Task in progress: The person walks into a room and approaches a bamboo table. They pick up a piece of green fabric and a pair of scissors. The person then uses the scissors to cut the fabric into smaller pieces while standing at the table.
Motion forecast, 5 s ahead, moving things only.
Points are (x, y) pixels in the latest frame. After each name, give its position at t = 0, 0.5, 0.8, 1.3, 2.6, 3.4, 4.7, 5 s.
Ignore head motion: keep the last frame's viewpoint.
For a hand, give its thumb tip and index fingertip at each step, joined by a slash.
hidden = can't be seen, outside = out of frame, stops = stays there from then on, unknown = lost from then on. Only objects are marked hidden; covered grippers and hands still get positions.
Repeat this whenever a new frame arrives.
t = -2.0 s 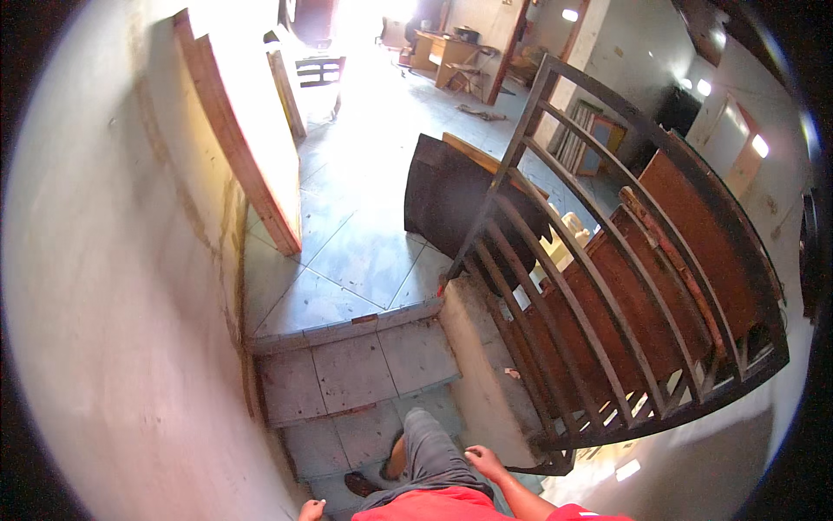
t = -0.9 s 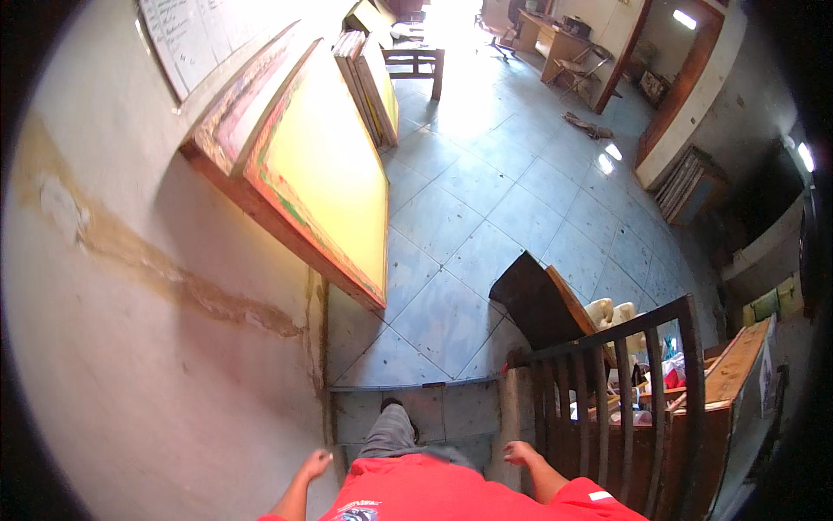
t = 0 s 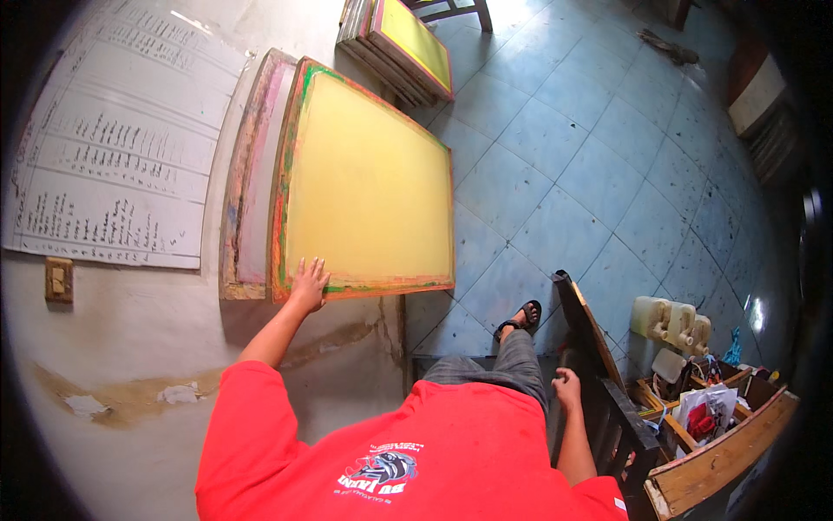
left hand: (325, 301)/(327, 273) (314, 302)/(316, 273) (312, 296)/(318, 269) (319, 189)/(326, 165) (402, 192)/(390, 196) outside outside outside
right hand: (555, 382)/(558, 371) (582, 374)/(586, 366) (581, 380)/(586, 372) (574, 322)/(581, 314) (630, 70)/(630, 66) (619, 53)/(624, 56) outside outside

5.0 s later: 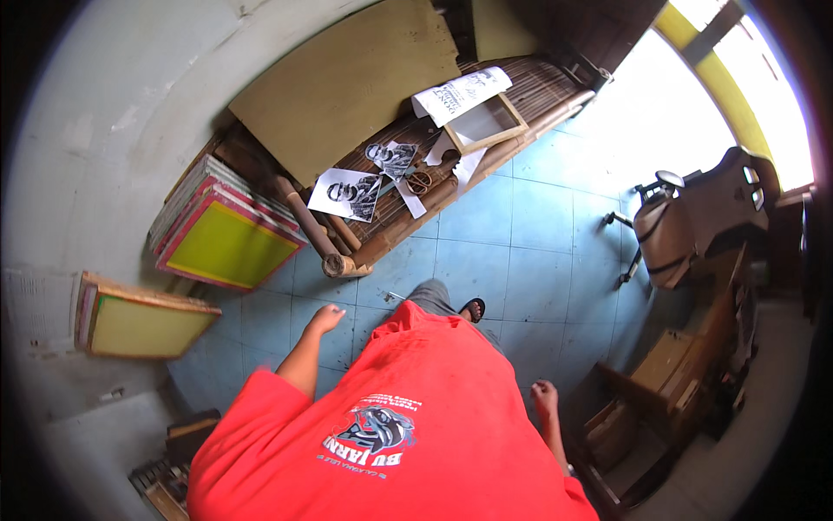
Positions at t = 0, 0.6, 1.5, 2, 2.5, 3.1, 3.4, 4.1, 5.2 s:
paper portrait cutout: (392, 158) (392, 158) (389, 162) (388, 236) (329, 377) (245, 414) (197, 431) (255, 416) (312, 320)
left hand: (346, 312)/(338, 311) (392, 228)/(393, 237) (393, 187)/(393, 189) (413, 280)/(415, 281) (322, 430)/(324, 425) (215, 490)/(218, 483) (268, 458)/(267, 453) (244, 414)/(255, 403) (318, 316)/(312, 315)
right hand: (532, 385)/(533, 382) (504, 283)/(510, 269) (529, 250)/(529, 241) (442, 257)/(417, 242) (351, 368)/(347, 365) (265, 400)/(264, 396) (217, 416)/(214, 412) (273, 423)/(274, 415) (489, 415)/(487, 411)

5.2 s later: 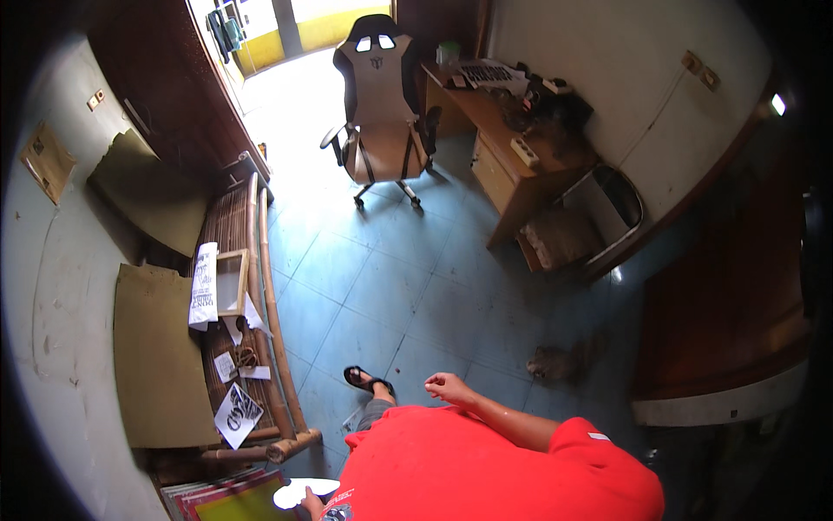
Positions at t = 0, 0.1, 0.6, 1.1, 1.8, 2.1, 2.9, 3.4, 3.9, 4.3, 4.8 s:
paper portrait cutout: (305, 491) (295, 464) (234, 350) (237, 368) (217, 334) (237, 310) (256, 238) (101, 178) (101, 164) (102, 173) (108, 176)
olive foam slab with ragged top edge: (150, 195) (150, 195) (150, 195) (150, 195) (150, 195) (150, 195) (143, 199) (147, 188) (142, 180) stops
left hand: (304, 486)/(305, 490) (297, 458)/(297, 463) (230, 358)/(232, 365) (241, 369)/(243, 379) (219, 329)/(224, 335) (237, 306)/(243, 313) (257, 233)/(255, 242) (106, 172)/(106, 182) (101, 167)/(98, 173) (103, 177)/(103, 181) (108, 182)/(108, 184)
right hand: (425, 386)/(425, 385) (413, 369)/(413, 368) (383, 299)/(387, 299) (325, 204)/(328, 205) (201, 180)/(201, 181) (153, 164)/(151, 167) (122, 146)/(118, 147) (132, 131)/(130, 132) (129, 136)/(127, 138) (128, 139)/(126, 140) (137, 139)/(137, 142)

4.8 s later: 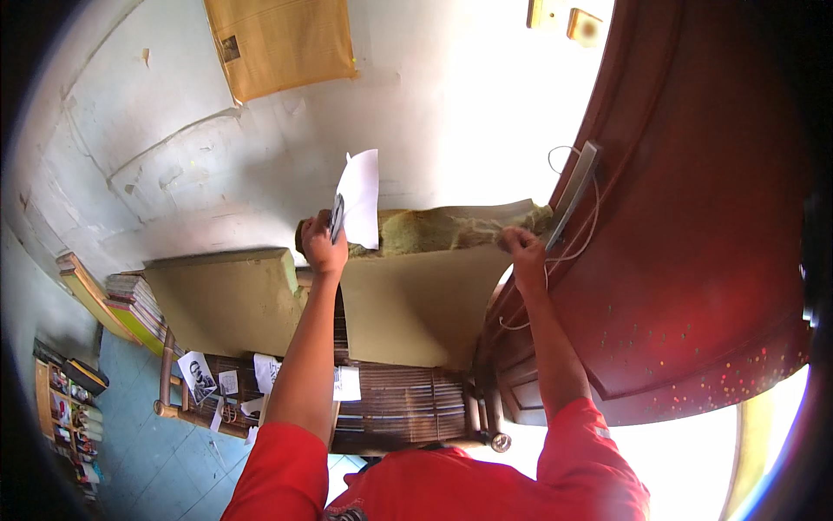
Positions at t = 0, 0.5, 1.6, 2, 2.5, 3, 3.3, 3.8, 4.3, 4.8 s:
paper portrait cutout: (357, 201) (346, 209) (314, 224) (336, 205) (292, 205) (278, 194) (284, 150) (266, 376) outside (198, 520)
olive foam slab with ragged top edge: (414, 289) (418, 283) (413, 296) (419, 285) (403, 287) (397, 272) (396, 254) (406, 263) stops
small green foam chunk: hidden hidden hidden hidden (519, 223) (594, 237) (502, 290) (318, 421) outside outside
left hand: (332, 216)/(329, 219) (327, 230)/(324, 233) (304, 242)/(302, 245) (317, 225)/(312, 229) (285, 224)/(284, 231) (268, 220)/(262, 219) (277, 161)/(278, 177) (263, 399)/(267, 391) outside outside/(206, 520)
right hand: (510, 231)/(505, 229) (487, 218)/(497, 205) (510, 230)/(510, 231) (502, 213)/(511, 203) (513, 214)/(512, 215) (606, 237)/(596, 220) (527, 280)/(511, 266) (317, 420)/(319, 402) outside outside/(195, 520)

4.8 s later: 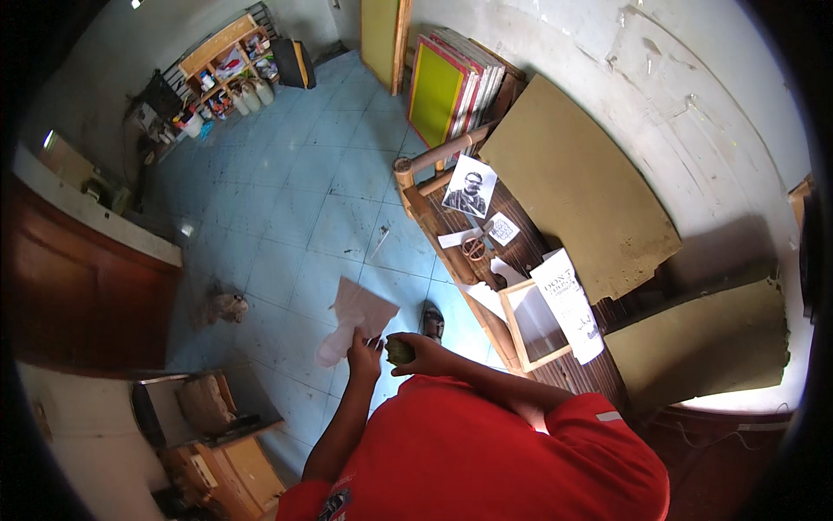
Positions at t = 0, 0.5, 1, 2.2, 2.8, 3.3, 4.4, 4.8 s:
paper portrait cutout: (357, 318) (288, 386) (244, 298) (250, 241) (309, 209) (343, 234) (438, 233) (450, 227)
small green foam chunk: (400, 350) (376, 238) (349, 169) (307, 193) (305, 234) (356, 288) (507, 440) (594, 418)
left hand: (355, 328)/(363, 325) (289, 384)/(290, 395) (243, 295)/(249, 303) (246, 246)/(255, 249) (304, 216)/(317, 216) (343, 241)/(356, 250) (433, 231)/(428, 232) (447, 230)/(440, 229)
right hand: (394, 373)/(391, 339) (375, 216)/(366, 221) (342, 156)/(333, 157) (290, 173)/(295, 179) (284, 224)/(286, 219) (341, 292)/(352, 275) (523, 442)/(517, 441) (605, 419)/(602, 416)

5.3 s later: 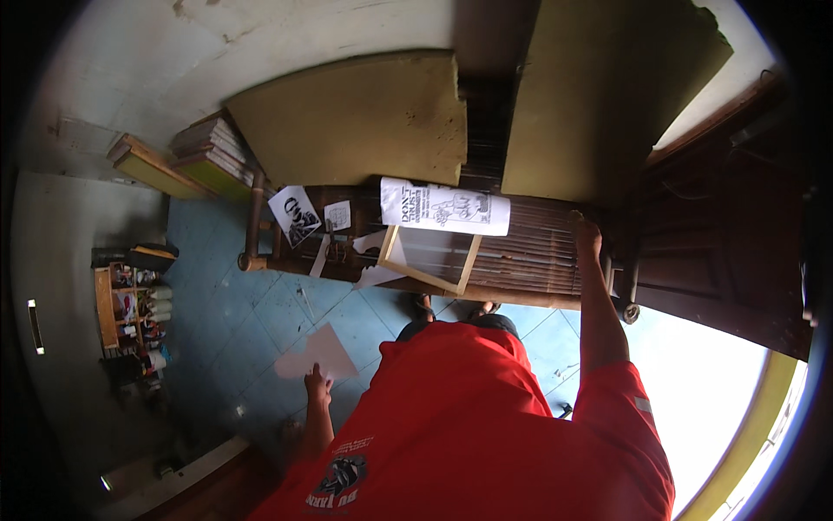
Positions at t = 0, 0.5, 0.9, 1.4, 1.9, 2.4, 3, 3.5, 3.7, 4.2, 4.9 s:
paper portrait cutout: (319, 357) (335, 353) (335, 346) (346, 337) (324, 194) (477, 33) (386, 131) (324, 271) (315, 300) (301, 248) (281, 152)
olive foam slab with ragged top edge: (599, 98) (599, 98) (612, 91) (624, 82) (675, 123) (688, 214) (684, 248) (645, 219) (633, 252) (636, 277) (664, 212)
small green foam chunk: (578, 218) (544, 272) stops
left hand: (315, 363)/(315, 361) (331, 361)/(329, 359) (331, 357)/(326, 354) (349, 346)/(343, 336) (316, 210)/(312, 204) (434, 61)/(449, 39) (366, 150)/(381, 134) (330, 278)/(312, 272) (317, 299)/(309, 292) (299, 264)/(282, 249) (275, 189)/(277, 181)
right hand: (576, 219)/(579, 225) (601, 163)/(610, 154) (640, 12)/outside (637, 32)/(656, 6) (673, 123)/(697, 94) (665, 245)/(694, 222) (692, 277)/(724, 260) (700, 277)/(729, 253) (671, 327)/(706, 322) (631, 358)/(671, 360) (672, 260)/(715, 230)

